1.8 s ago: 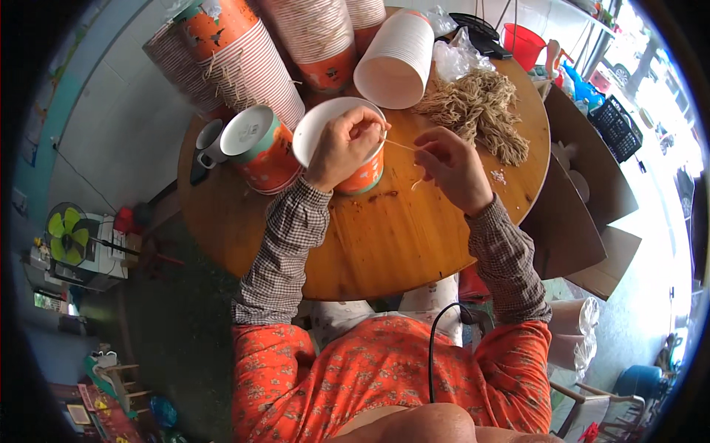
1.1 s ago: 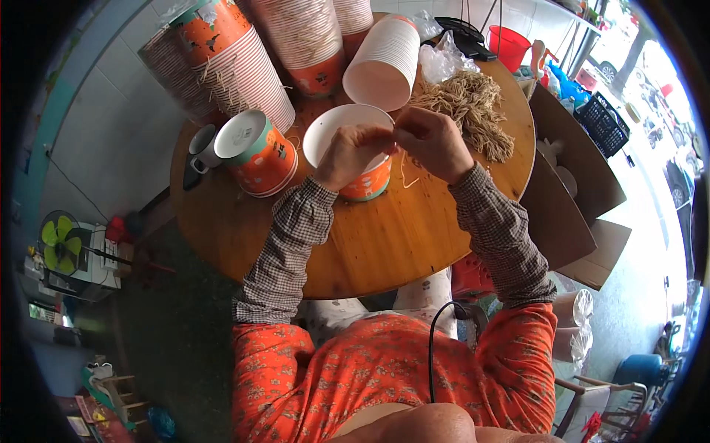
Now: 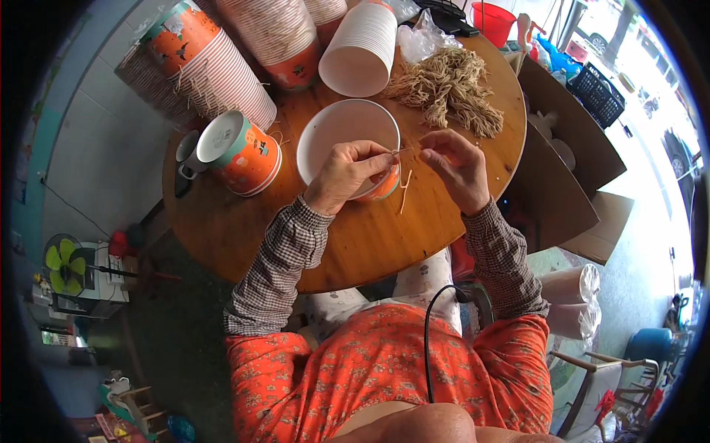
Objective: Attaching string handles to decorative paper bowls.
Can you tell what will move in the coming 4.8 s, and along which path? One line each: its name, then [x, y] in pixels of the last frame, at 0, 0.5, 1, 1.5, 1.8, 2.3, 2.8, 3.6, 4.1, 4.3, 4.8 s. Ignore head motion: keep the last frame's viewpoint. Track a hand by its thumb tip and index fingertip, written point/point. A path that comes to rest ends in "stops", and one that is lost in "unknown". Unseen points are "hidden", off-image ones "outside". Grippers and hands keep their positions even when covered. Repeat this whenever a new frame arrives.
orange decorated paper bowl: [349, 148] [349, 148] [349, 148] [349, 148] [349, 148] [349, 148] [349, 148] [349, 148] [349, 148] [349, 148] [357, 172]
tan twine string: [406, 155] [407, 154] [399, 175] [399, 177] [394, 179] [393, 182] [391, 181] [402, 171] [405, 172] [401, 177] [431, 156]
left hand: [391, 156]/[396, 160] [393, 161]/[394, 162] [390, 158]/[394, 164] [394, 171]/[399, 172] [389, 172]/[391, 171] [385, 180]/[385, 174] [381, 169]/[392, 174] [385, 183]/[388, 181] [401, 180]/[400, 169] [396, 180]/[394, 171] [388, 202]/[386, 204]
right hand: [420, 153]/[420, 144] [421, 145]/[423, 140] [411, 176]/[409, 168] [411, 160]/[406, 152] [402, 180]/[403, 169] [401, 188]/[403, 177] [399, 184]/[401, 171] [419, 155]/[416, 152] [410, 161]/[407, 161] [406, 172]/[406, 164] [488, 111]/[488, 102]

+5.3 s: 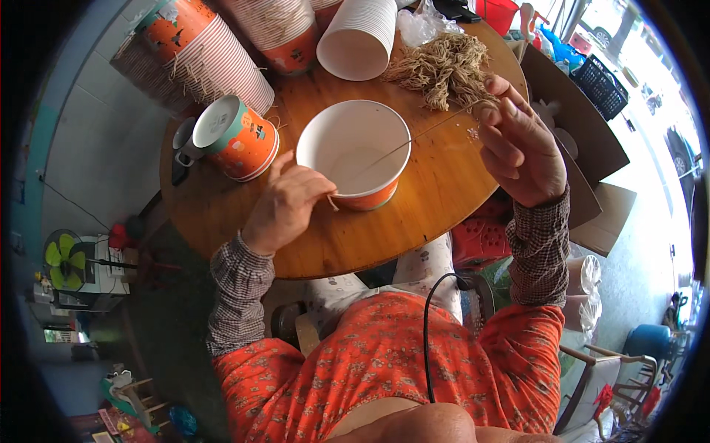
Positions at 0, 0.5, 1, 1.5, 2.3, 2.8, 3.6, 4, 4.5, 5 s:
orange decorated paper bowl: [354, 154] [352, 144] [352, 144] [352, 144] [352, 144] [353, 143] [348, 150] [348, 149] [350, 149] [341, 164]
tan twine string: [413, 140] [413, 184] [420, 197] [416, 156] [403, 123] [403, 138] [380, 148] [375, 148] [370, 154] [377, 170]
left hand: [320, 191]/[328, 189] [396, 142]/[409, 122] [413, 168]/[407, 159] [421, 159]/[408, 154] [370, 128]/[360, 119] [333, 181]/[339, 174] [368, 191]/[374, 172] [364, 189]/[371, 171] [370, 180]/[368, 176] [374, 176]/[373, 174]
right hand: [512, 99]/[495, 83] [451, 131]/[442, 159] [459, 144]/[450, 138] [423, 157]/[420, 147] [435, 100]/[431, 104] [419, 145]/[417, 146] [388, 195]/[389, 193] [387, 194]/[388, 192] [380, 188]/[387, 184] [402, 174]/[404, 168]

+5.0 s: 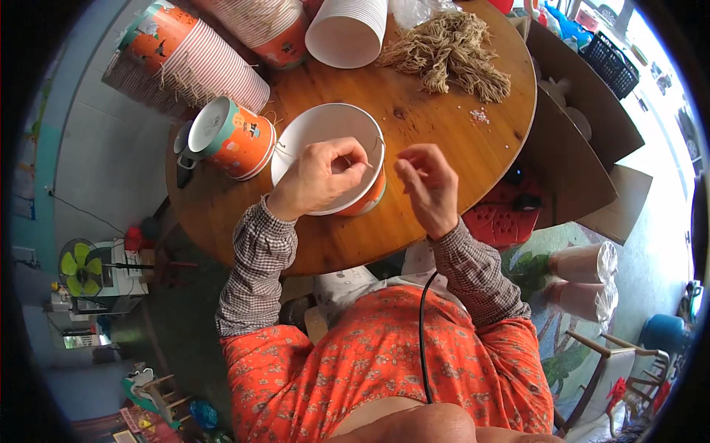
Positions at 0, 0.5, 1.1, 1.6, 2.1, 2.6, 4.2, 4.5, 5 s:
orange decorated paper bowl: [330, 158] [317, 163] [314, 167] [314, 167] [311, 176] [320, 172] [310, 169] stops
tan twine string: [368, 162] [373, 158] [362, 162] [370, 159] [369, 170] [334, 168] [327, 146] [331, 149] [336, 153]
left hand: [364, 169]/[364, 167] [362, 151]/[368, 152] [350, 151]/[352, 149] [350, 157]/[353, 158] [361, 174]/[363, 171] [357, 201]/[355, 191] [334, 181]/[334, 156] [344, 181]/[349, 181] [344, 177]/[350, 178]
right hand: [395, 165]/[399, 157] [391, 151]/[394, 152] [375, 170]/[379, 165] [383, 161]/[388, 156] [371, 175]/[371, 154] [374, 197]/[364, 179] [347, 173]/[341, 167] [353, 150]/[349, 143] [355, 172]/[351, 156]

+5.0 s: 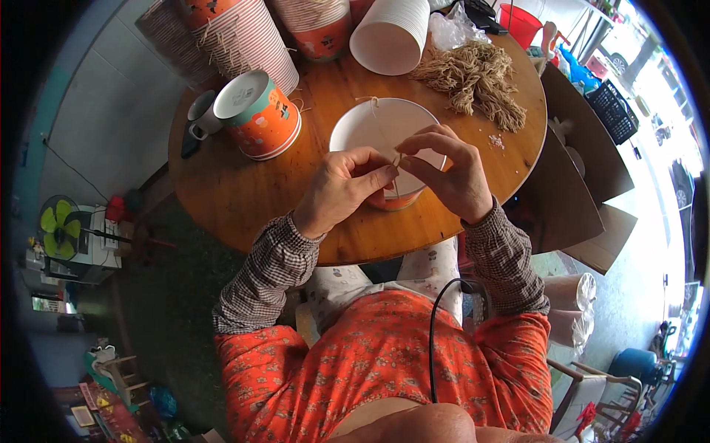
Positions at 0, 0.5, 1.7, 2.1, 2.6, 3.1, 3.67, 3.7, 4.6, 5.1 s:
orange decorated paper bowl: [388, 151] [388, 151] [388, 151] [388, 151] [388, 151] [388, 151] [388, 151] [388, 151] [416, 162] [401, 153]
tan twine string: [389, 145] [388, 148] [402, 132] [405, 135] [407, 135] [403, 141] [415, 145] [415, 145] [447, 122] [462, 148]
left hand: [392, 169]/[394, 172] [383, 166]/[383, 170] [383, 159]/[381, 159] [386, 163]/[384, 158] [382, 168]/[384, 162] [382, 157]/[394, 161] [390, 178]/[393, 172] [389, 179]/[393, 173] [402, 206]/[397, 201] [388, 204]/[389, 196]
right hand: [405, 166]/[404, 151] [433, 154]/[435, 144] [398, 169]/[400, 164] [399, 174]/[402, 166] [406, 167]/[405, 160] [404, 172]/[403, 161] [420, 152]/[422, 150] [421, 152]/[422, 150] [465, 105]/[464, 90] [470, 153]/[472, 146]

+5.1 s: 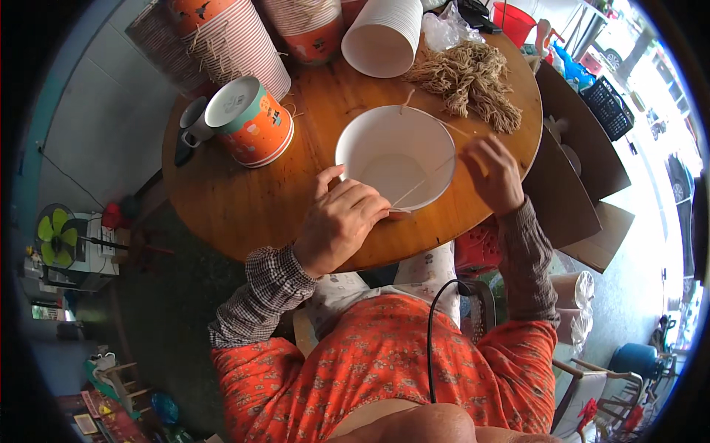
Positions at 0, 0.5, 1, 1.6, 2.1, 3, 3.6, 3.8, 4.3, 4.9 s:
orange decorated paper bowl: [395, 161] [377, 148] [236, 95] [250, 116] stops
tan twine string: [457, 153] [396, 92] hidden hidden hidden hidden hidden hidden hidden hidden
orange decorated paper bowl: [378, 49] [378, 49] [378, 49] [378, 49] [378, 49] [379, 48] [359, 89] [356, 122] [356, 122] [350, 120]
left hand: [383, 212]/[384, 204] [351, 192]/[357, 183] [210, 143]/[214, 142] [219, 112]/[197, 106] [299, 137]/[287, 122] [341, 145]/[340, 139] [317, 137]/[293, 114] [299, 143]/[274, 123] [331, 157]/[312, 132] [331, 154]/[319, 141]
right hand: [466, 158]/[468, 150] [426, 230]/[422, 199] [424, 230]/[420, 206] [434, 221]/[431, 205] [418, 91]/[419, 79] [387, 23]/[385, 17] [400, 62]/[390, 48] [416, 85]/[409, 81] [466, 106]/[467, 102] [459, 102]/[461, 101]

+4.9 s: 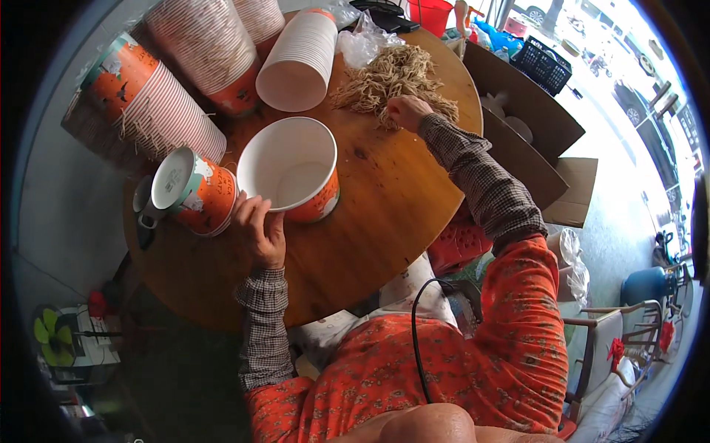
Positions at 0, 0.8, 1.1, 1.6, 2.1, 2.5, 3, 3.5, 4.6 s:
tan twine string: hidden hidden hidden hidden [405, 105] [396, 121] [374, 221] [351, 211] [377, 197]
left hand: [278, 211]/[263, 201] [281, 203]/[274, 189] [306, 206]/[305, 191] [336, 215]/[339, 201] [336, 218]/[338, 208] [336, 216]/[338, 204] [356, 218]/[358, 210] [332, 219]/[337, 224] [325, 222]/[335, 237]
right hand: [392, 114]/[394, 112] [393, 101]/[393, 98] [394, 103]/[394, 100] [376, 118]/[378, 112] [401, 107]/[402, 102] [391, 122]/[392, 118] [374, 209]/[367, 206] [365, 202]/[352, 186] [349, 231]/[348, 230]

